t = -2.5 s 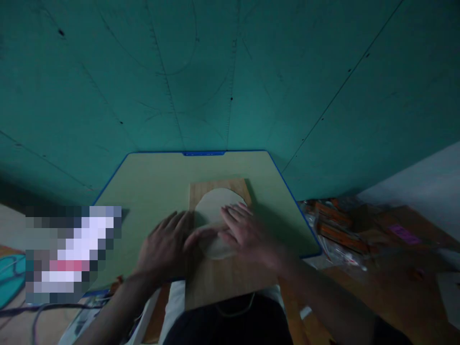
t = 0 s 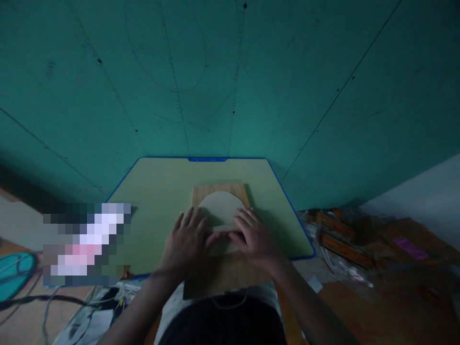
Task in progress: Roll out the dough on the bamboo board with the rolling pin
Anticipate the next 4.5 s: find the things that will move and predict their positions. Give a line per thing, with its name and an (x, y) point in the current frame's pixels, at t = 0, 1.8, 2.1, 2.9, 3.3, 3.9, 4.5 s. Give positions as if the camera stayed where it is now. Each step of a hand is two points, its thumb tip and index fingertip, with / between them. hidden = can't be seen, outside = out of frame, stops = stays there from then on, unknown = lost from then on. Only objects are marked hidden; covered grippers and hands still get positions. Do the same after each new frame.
wooden rolling pin: (218, 231) (212, 213) (223, 194) (231, 201) (224, 203) (218, 204) (229, 208)
left hand: (216, 238)/(209, 223) (206, 213)/(205, 197) (216, 174)/(214, 174) (237, 179)/(238, 180) (235, 183)/(237, 183) (224, 182)/(226, 180) (242, 187)/(243, 189)
right hand: (232, 234)/(231, 220) (218, 218)/(219, 201) (227, 182)/(225, 178) (226, 230)/(217, 211) (219, 238)/(213, 225) (205, 241)/(205, 229) (219, 243)/(215, 221)

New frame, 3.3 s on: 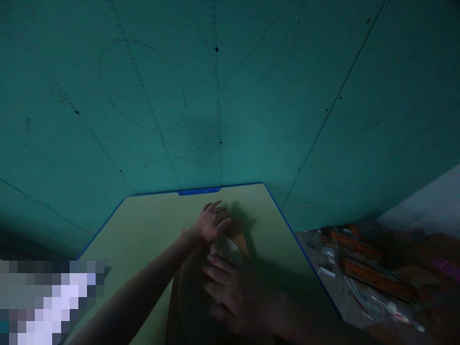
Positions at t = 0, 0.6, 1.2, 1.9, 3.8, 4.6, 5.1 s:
wooden rolling pin: (215, 251) (208, 253) (221, 257) (229, 258) (255, 251) (245, 238) (211, 259)
left hand: (229, 220)/(231, 217) (215, 220)/(220, 215) (237, 225)/(239, 225) (247, 228)/(247, 232) unknown
right hand: (205, 316)/(200, 289) (187, 321)/(190, 294) (205, 323)/(203, 281) (229, 319)/(222, 274) (270, 289)/(252, 266) (263, 263)/(253, 246) (220, 238)/(217, 236)

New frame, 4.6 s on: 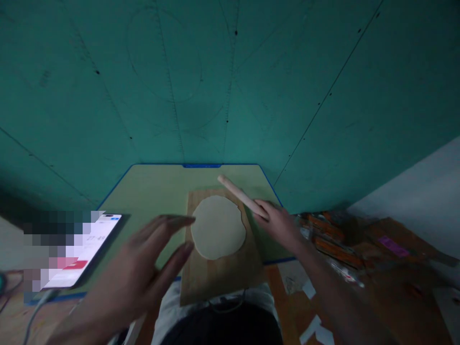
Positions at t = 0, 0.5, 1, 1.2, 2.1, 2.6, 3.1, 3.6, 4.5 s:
wooden rolling pin: (244, 198) (216, 214) (213, 233) (210, 226) (135, 213) (136, 216) (137, 214) stops
right hand: (257, 216)/(250, 205) (224, 199)/(220, 199) (220, 241)/(219, 220) (216, 218)/(214, 204) (211, 221)/(206, 202) (224, 266)/(213, 232) (225, 266)/(215, 238) (206, 246)/(204, 221) (206, 245)/(205, 219)

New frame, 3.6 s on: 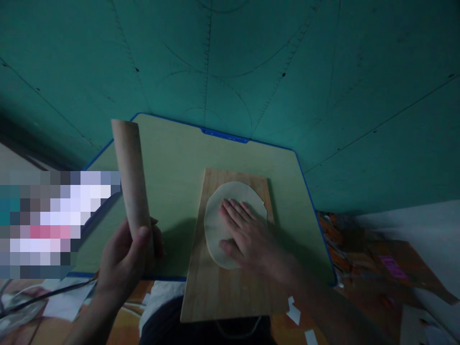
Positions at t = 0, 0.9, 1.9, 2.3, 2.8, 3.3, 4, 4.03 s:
wooden rolling pin: (135, 195) (137, 193) (204, 203) (211, 206) (231, 209) (205, 214) (233, 222) (229, 222)
left hand: (152, 226)/(152, 226) (150, 227)/(152, 229) (189, 228)/(191, 211) (208, 246)/(215, 215) (257, 259)/(266, 232) (210, 269)/(233, 242) (266, 302)/(285, 276) (257, 300)/(281, 272)
right hand: (218, 244)/(219, 211) (218, 244)/(221, 209) (279, 198)/(265, 189) (185, 177)/(181, 177) (217, 189)/(213, 174) (178, 181)/(180, 174) (215, 186)/(212, 170) (207, 186)/(204, 171)

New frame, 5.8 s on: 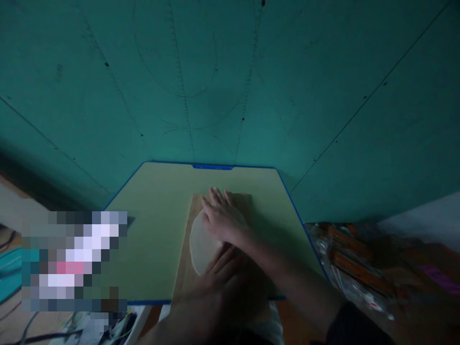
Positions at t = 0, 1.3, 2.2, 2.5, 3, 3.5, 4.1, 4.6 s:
wooden rolling pin: (224, 241) (191, 256) (220, 237) (225, 240) (222, 239) (209, 243) (236, 246) (224, 242)
left hand: (241, 298)/(261, 270) (189, 241)/(198, 236) (245, 205)/(246, 198) (255, 210)/(254, 209) (246, 204)/(247, 201) (231, 209)/(234, 206) (275, 218)/(272, 212) (242, 205)/(243, 203)
right hand: (203, 213)/(202, 199) (188, 228)/(181, 222) (193, 315)/(192, 291) (199, 314)/(200, 288) (198, 308)/(193, 281) (176, 325)/(177, 295) (235, 308)/(225, 276) (191, 304)/(190, 289)

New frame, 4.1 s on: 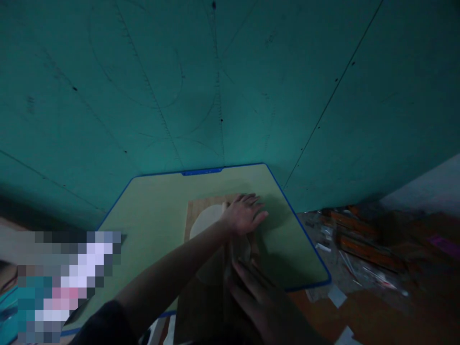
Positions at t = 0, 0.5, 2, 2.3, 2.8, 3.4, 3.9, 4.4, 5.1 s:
wooden rolling pin: (229, 247) (217, 245) (243, 238) (220, 242) (243, 239) (227, 240) (238, 241) (250, 239) (237, 246)
left hand: (266, 213)/(263, 207) (232, 205)/(234, 203) (264, 200)/(261, 203) (232, 207)/(236, 204) (259, 204)/(256, 202) (239, 206)/(243, 200) (254, 206)/(253, 201) (269, 205)/(264, 199) (248, 208)/(248, 202)
right hand: (232, 309)/(220, 279) (187, 312)/(186, 297) (230, 292)/(222, 262) (180, 312)/(185, 285) (238, 285)/(228, 255) (192, 280)/(193, 263) (219, 289)/(217, 262) (245, 280)/(234, 251) (227, 297)/(219, 269)

